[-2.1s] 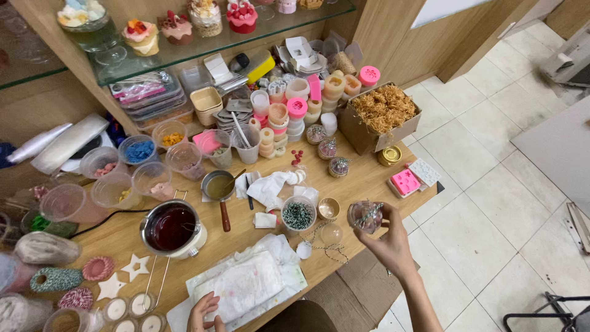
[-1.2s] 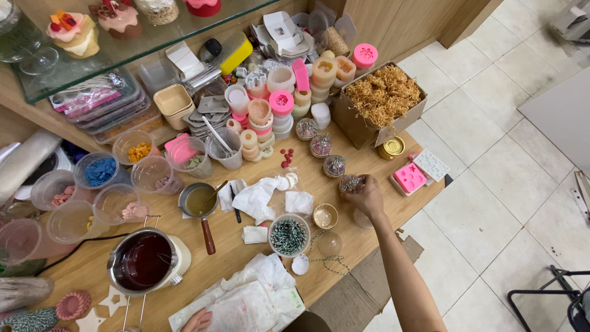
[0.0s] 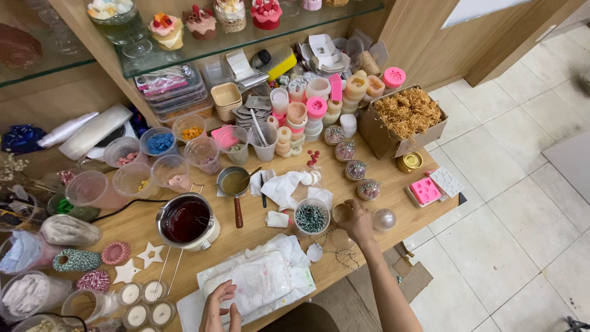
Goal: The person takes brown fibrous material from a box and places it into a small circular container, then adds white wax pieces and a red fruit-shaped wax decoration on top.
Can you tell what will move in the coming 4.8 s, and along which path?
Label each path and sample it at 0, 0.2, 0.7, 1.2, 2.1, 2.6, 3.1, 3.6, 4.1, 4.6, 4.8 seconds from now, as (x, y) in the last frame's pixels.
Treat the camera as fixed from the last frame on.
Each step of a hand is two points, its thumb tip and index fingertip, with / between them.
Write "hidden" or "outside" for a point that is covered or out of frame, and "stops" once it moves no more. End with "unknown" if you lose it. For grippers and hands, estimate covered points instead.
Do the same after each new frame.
small round gold container: (342, 213) (343, 211) (345, 208) (271, 267) (249, 283) (249, 283) (249, 283) (249, 283) (249, 280) stops
white round paper liner: hidden hidden hidden hidden (342, 114) (343, 119) (339, 120) (247, 274) (225, 295) (231, 292) (240, 287)
left hand: (230, 308)/(225, 282) (232, 310)/(226, 284) (229, 317)/(220, 292) (229, 320)/(220, 298) (230, 290)/(222, 271) unknown
right hand: (334, 225)/(346, 202) (336, 219)/(341, 206) (339, 218)/(342, 213) (274, 297)/(263, 288) (368, 149)/(374, 137) (347, 126)/(341, 112) (342, 121)/(347, 108) (260, 293)/(260, 268) (241, 315)/(237, 290) (246, 324)/(239, 299) (251, 322)/(246, 302)

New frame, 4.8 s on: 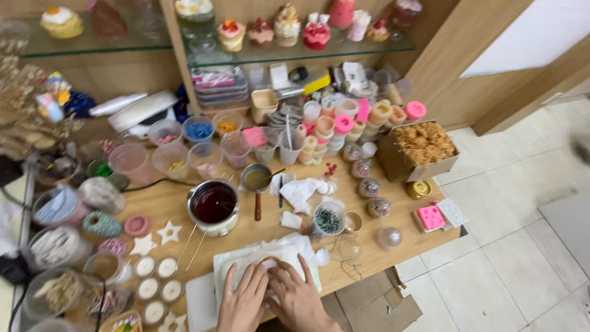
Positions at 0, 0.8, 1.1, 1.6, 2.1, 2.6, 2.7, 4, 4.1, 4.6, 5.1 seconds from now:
clump of brown shredded fiber: hidden hidden hidden hidden (420, 126) (433, 124) (435, 127) (580, 113) (568, 117) (428, 189) (392, 218)
left hand: (260, 304)/(264, 273) (306, 239)/(304, 235) (317, 229)/(317, 223) (387, 192)/(387, 176) (423, 164)/(420, 154) (432, 135)/(429, 109) (427, 136)/(425, 121) (421, 138)/(429, 119) (424, 127)/(433, 104) (415, 175)/(428, 181) (387, 194)/(401, 207)
right hand: (272, 302)/(270, 282) (437, 141)/(437, 138) (426, 130)/(431, 120) (432, 120)/(434, 117) (422, 124)/(421, 118) (450, 126)/(439, 120) (447, 127)/(439, 119) (587, 117)/(589, 107) (578, 119)/(577, 112) (433, 193)/(442, 173) (405, 148)/(404, 144)

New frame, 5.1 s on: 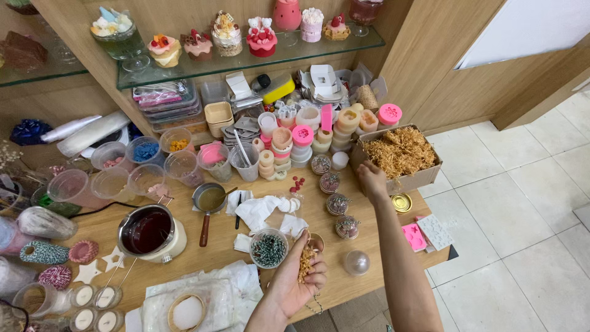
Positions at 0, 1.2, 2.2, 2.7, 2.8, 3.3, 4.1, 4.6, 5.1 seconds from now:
clump of brown shredded fiber: (306, 261) hidden hidden hidden hidden outside (185, 313) (191, 315) (194, 311)
left hand: (303, 232)/(318, 248) (161, 291)/(194, 253) (139, 314)/(184, 280) outside/(184, 283) (163, 326)/(207, 291) (166, 320)/(210, 304) (180, 325)/(186, 308) (177, 322)/(183, 304) (185, 318)/(188, 309)
right hand: (361, 164)/(363, 158) outside/(162, 309) outside/(166, 302) outside/(137, 319) outside/(157, 296) outside/(169, 286) (190, 319)/(195, 304) (199, 317)/(201, 309) (195, 319)/(197, 305)

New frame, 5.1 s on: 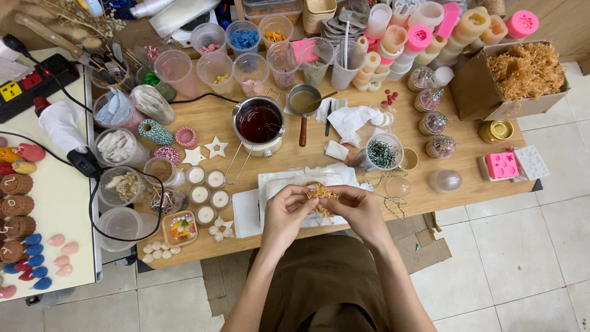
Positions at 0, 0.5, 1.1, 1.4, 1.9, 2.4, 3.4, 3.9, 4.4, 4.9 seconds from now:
clump of brown shredded fiber: (322, 196) (314, 187) (307, 194) (309, 197) (314, 196) stops
left hand: (315, 200)/(313, 193) (293, 200)/(287, 187) (298, 212)/(293, 198) (289, 194)/(290, 175) (310, 200)/(308, 195) (308, 205)/(306, 198) (305, 203)/(308, 190) (311, 227)/(307, 211) (315, 230)/(308, 205) (318, 230)/(309, 208)
right hand: (325, 202)/(322, 191) (322, 193)/(323, 185) (313, 202)/(318, 195) (315, 201)/(319, 196) (319, 197)/(328, 188) (323, 199)/(325, 187) (325, 209)/(321, 201) (323, 215)/(323, 207) (321, 211)/(321, 204) (321, 216)/(318, 201)

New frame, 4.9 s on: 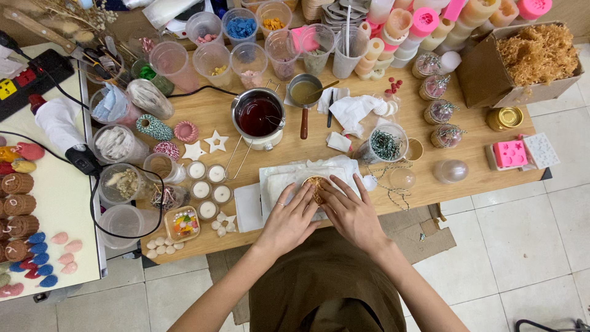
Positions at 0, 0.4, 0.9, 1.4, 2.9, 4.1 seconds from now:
left hand: (321, 221)/(312, 199) (289, 202)/(283, 182) (304, 195)/(303, 190) (311, 196)/(307, 189) (312, 202)/(312, 188) (321, 225)/(318, 187)

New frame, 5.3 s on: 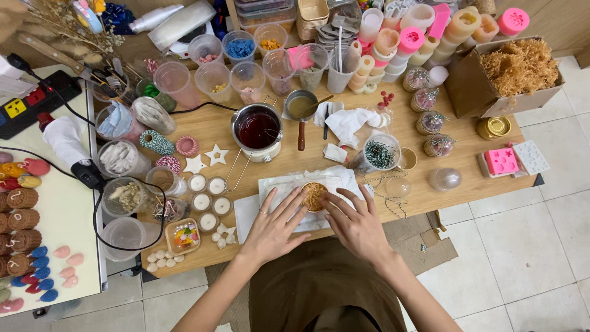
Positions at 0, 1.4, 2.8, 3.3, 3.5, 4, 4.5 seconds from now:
small white paper disc: (368, 192) (368, 192) (372, 193) (358, 194) (313, 193) (289, 204) (235, 247)
left hand: (309, 235)/(303, 207) (311, 235)/(301, 210) (314, 245)/(309, 226) (299, 237)/(293, 221) (295, 234)/(289, 218) (245, 233)/(238, 226) (222, 246)/(241, 226)
right hand: (327, 217)/(323, 198) (380, 203)/(385, 199) (377, 196)/(384, 192) (362, 197)/(366, 192) (325, 188)/(329, 186) (308, 195)/(310, 187) (255, 219)/(251, 208)

